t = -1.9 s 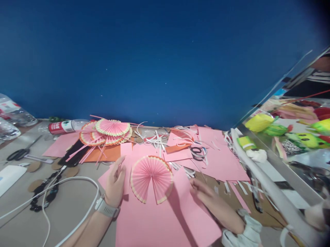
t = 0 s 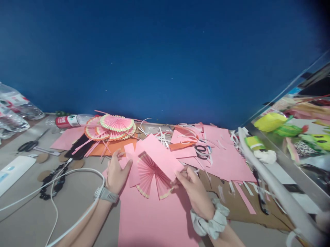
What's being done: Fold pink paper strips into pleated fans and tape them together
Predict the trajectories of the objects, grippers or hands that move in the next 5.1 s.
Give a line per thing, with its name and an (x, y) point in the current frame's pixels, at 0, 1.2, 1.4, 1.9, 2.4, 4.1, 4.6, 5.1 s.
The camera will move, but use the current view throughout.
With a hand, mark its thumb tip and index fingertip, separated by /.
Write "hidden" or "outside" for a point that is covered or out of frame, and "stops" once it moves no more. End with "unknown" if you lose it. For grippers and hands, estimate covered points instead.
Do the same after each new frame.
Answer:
long pink paper strip: (162, 157) (149, 158) (150, 157) (149, 157) (146, 173) (157, 207) (158, 208) (162, 222)
short pink paper strip: (131, 163) (133, 162) (133, 163) (134, 163) (123, 158) stops
left hand: (130, 160)/(121, 150) (133, 163)/(136, 166) (134, 163)/(135, 169) (134, 164)/(135, 169) (122, 160)/(125, 152) (147, 175)/(150, 177) (148, 178)/(144, 166) (159, 191)/(148, 168)
right hand: (176, 170)/(179, 173) (155, 177)/(159, 180) (155, 176)/(159, 180) (155, 176)/(158, 179) (165, 177)/(169, 185) unknown

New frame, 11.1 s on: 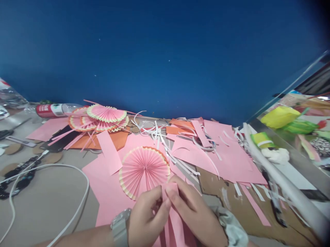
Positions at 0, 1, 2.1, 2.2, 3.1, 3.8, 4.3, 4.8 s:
long pink paper strip: (174, 221) (164, 212) (172, 219) (172, 219) (173, 221) (166, 221) (174, 213) (171, 210)
left hand: (170, 195)/(169, 206) (159, 179)/(155, 194) (167, 186)/(158, 202) (167, 186)/(158, 203) (168, 191)/(158, 208) (161, 183)/(157, 198) (158, 172)/(159, 185) (153, 166)/(153, 181)
right hand: (169, 185)/(173, 198) (161, 199)/(167, 212) (173, 185)/(182, 199) (172, 185)/(183, 199) (174, 184)/(182, 200) (163, 194)/(172, 205) (165, 191)/(173, 198) (167, 189)/(176, 198)

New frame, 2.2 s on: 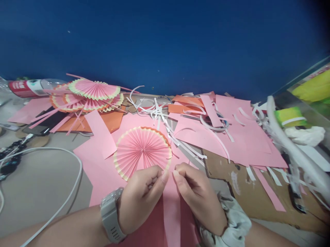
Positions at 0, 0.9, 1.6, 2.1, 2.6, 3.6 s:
long pink paper strip: (172, 209) (172, 213) (164, 212) (174, 204) (171, 202) hidden
left hand: (167, 173)/(156, 190) (167, 179)/(155, 197) (159, 169)/(154, 185) (155, 157)/(156, 171) (149, 150)/(149, 168) unknown
right hand: (173, 171)/(185, 187) (175, 170)/(184, 188) (161, 181)/(172, 192) (164, 178)/(174, 185) (166, 178)/(177, 187) unknown

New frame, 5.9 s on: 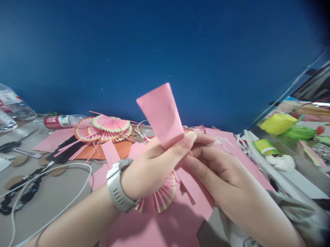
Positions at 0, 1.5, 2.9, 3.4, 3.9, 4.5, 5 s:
long pink paper strip: (176, 144) (154, 128) (163, 121) (166, 142) (170, 155) (192, 155) (196, 189)
left hand: (198, 137)/(222, 141) (174, 117)/(199, 130) unknown
right hand: (185, 158)/(189, 173) (180, 162)/(191, 186) (194, 151)/(204, 173) (176, 160)/(184, 174) (171, 155)/(187, 170) (210, 140)/(215, 152) (209, 145)/(219, 154)

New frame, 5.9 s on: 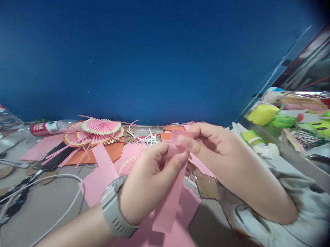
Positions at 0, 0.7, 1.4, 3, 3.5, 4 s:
long pink paper strip: (173, 182) (164, 183) (194, 158) (250, 134) (180, 157) (183, 165)
left hand: (187, 152)/(185, 161) (190, 152)/(188, 169) (203, 168)/(206, 183) (215, 183)/(207, 190) (188, 151)/(193, 165) (202, 168)/(203, 190)
right hand: (180, 139)/(189, 151) (183, 135)/(191, 151) (218, 113)/(220, 131) unknown

